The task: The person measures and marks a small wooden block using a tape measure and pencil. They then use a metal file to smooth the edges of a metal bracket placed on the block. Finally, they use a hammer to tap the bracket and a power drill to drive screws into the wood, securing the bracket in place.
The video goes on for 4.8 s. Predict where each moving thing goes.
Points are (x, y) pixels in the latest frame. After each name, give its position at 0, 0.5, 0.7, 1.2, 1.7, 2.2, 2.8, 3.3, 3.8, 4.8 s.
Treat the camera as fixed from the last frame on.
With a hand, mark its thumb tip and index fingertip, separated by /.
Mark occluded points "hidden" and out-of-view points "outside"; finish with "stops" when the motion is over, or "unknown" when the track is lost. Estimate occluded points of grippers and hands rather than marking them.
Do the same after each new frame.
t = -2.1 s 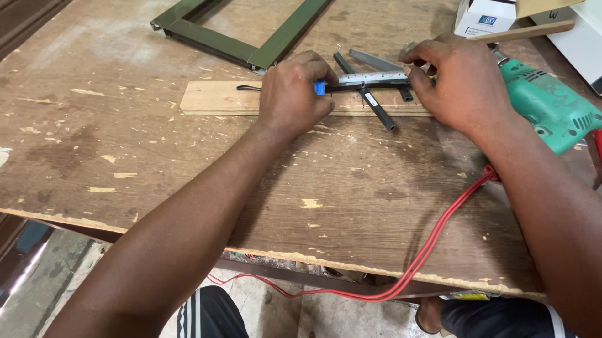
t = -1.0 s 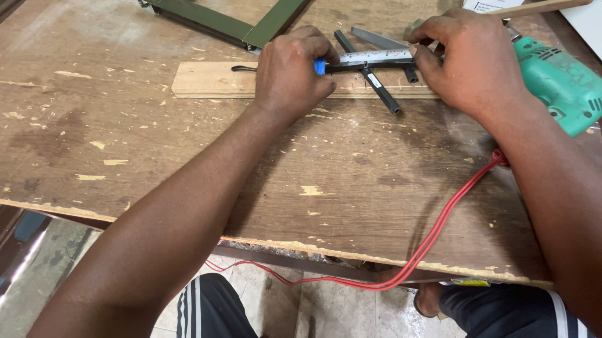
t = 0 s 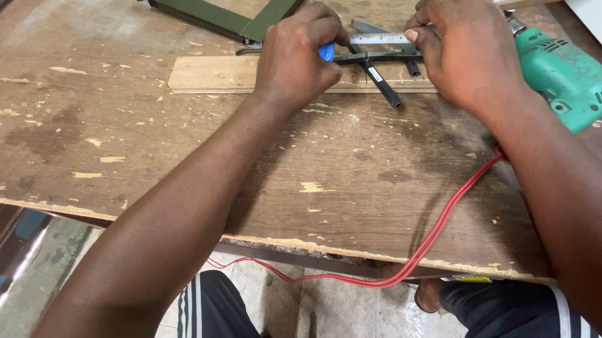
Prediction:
blue and white tape measure: (326, 52) (305, 44) (304, 45) (306, 49) (311, 54) (313, 62) (312, 58) (306, 55) (307, 56) (316, 59)
left hand: (324, 52)/(339, 42) (309, 39)/(319, 37) (307, 47)/(318, 44) (309, 54)/(320, 47) (316, 65)/(326, 51) (314, 72)/(329, 54) (314, 70)/(331, 53) (312, 67)/(325, 44) (313, 67)/(325, 45) (317, 69)/(333, 54)
right hand: (415, 37)/(422, 32) (425, 36)/(433, 31) (418, 38)/(423, 37) (413, 47)/(419, 38) (416, 51)/(419, 44) (416, 51)/(417, 43) (424, 33)/(432, 18) (479, 16)/(483, 6) outside outside

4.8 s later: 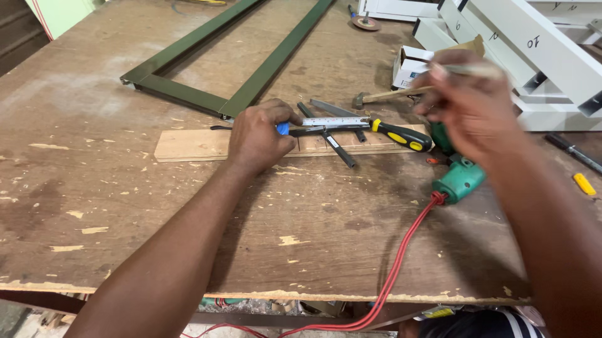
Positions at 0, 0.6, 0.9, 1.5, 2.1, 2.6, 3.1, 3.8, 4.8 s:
yellow pencil: (468, 70) (387, 111) (388, 109) (386, 110) (387, 109) (388, 109) (387, 108) (385, 109) (394, 97)
right hand: (437, 70)/(433, 68) (367, 116)/(362, 115) (368, 115)/(364, 114) (366, 115)/(363, 114) (367, 114)/(364, 114) (369, 114)/(364, 114) (367, 112)/(365, 112) (367, 112)/(365, 113) (372, 99)/(369, 98)

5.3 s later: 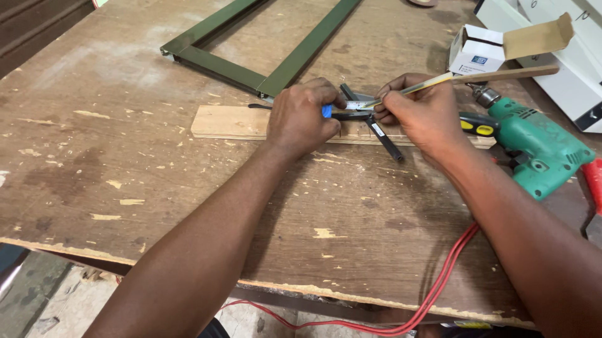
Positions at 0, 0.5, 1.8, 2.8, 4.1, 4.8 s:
yellow pencil: (407, 91) (402, 92) (400, 92) (440, 85) (433, 90) (433, 91)
right hand: (386, 94)/(384, 94) (381, 98)/(377, 99) (375, 97)/(375, 101) (415, 91)/(413, 89) (404, 96)/(406, 99) (404, 97)/(407, 98)

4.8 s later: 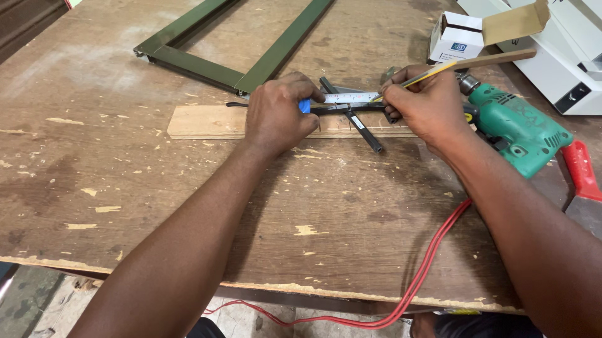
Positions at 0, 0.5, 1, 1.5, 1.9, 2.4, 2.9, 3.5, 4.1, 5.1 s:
yellow pencil: (415, 81) (416, 81) (405, 78) (399, 81) (398, 81) (399, 81) (400, 81) (418, 69) (418, 76) (408, 80)
right hand: (386, 88)/(389, 89) (388, 88)/(389, 89) (377, 89)/(373, 81) (371, 93)/(368, 92) (369, 94)/(367, 95) (370, 94)/(369, 94) (368, 91)/(369, 93) (388, 77)/(388, 79) (391, 84)/(389, 83) (382, 90)/(381, 89)

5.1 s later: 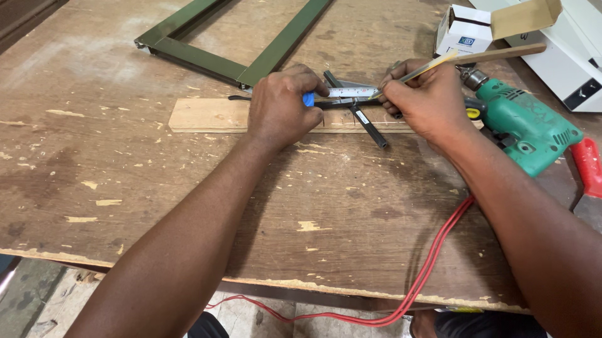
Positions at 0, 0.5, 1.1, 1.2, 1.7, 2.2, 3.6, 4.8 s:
blue and white tape measure: (309, 99) (310, 99) (309, 99) (308, 98) (308, 99) (307, 98) (288, 79) (305, 95)
yellow pencil: (414, 74) (401, 75) (387, 79) (389, 77) (397, 73) (389, 77) (452, 47) (390, 83)
metal file with black and yellow handle: (357, 84) (357, 84) (357, 84) (357, 84) (357, 84) (357, 84) (357, 84) (405, 97)
left hand: (311, 105)/(322, 95) (321, 111)/(324, 95) (322, 113)/(323, 95) (323, 113)/(324, 94) (326, 114)/(323, 95) (321, 112)/(323, 94) (297, 86)/(287, 54) (310, 103)/(312, 101)
right hand: (386, 84)/(386, 84) (376, 87)/(373, 81) (362, 93)/(361, 91) (362, 92)/(362, 92) (369, 86)/(367, 84) (363, 92)/(363, 91) (430, 56)/(436, 56) (421, 113)/(432, 99)

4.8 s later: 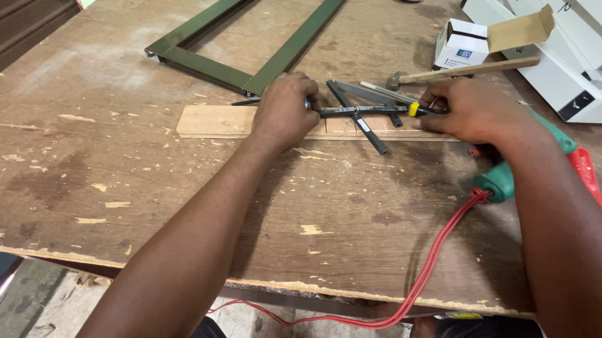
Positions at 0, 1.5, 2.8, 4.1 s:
blue and white tape measure: (308, 103) hidden hidden (268, 97)
metal file with black and yellow handle: (404, 106) (382, 126) (391, 124) (376, 126)
left hand: (313, 110)/(314, 108) (304, 105)/(303, 104) (289, 102)/(293, 100) (326, 104)/(326, 104)
right hand: (421, 122)/(431, 109) (396, 142)/(390, 122) (378, 149)/(373, 129) (392, 161)/(386, 133)

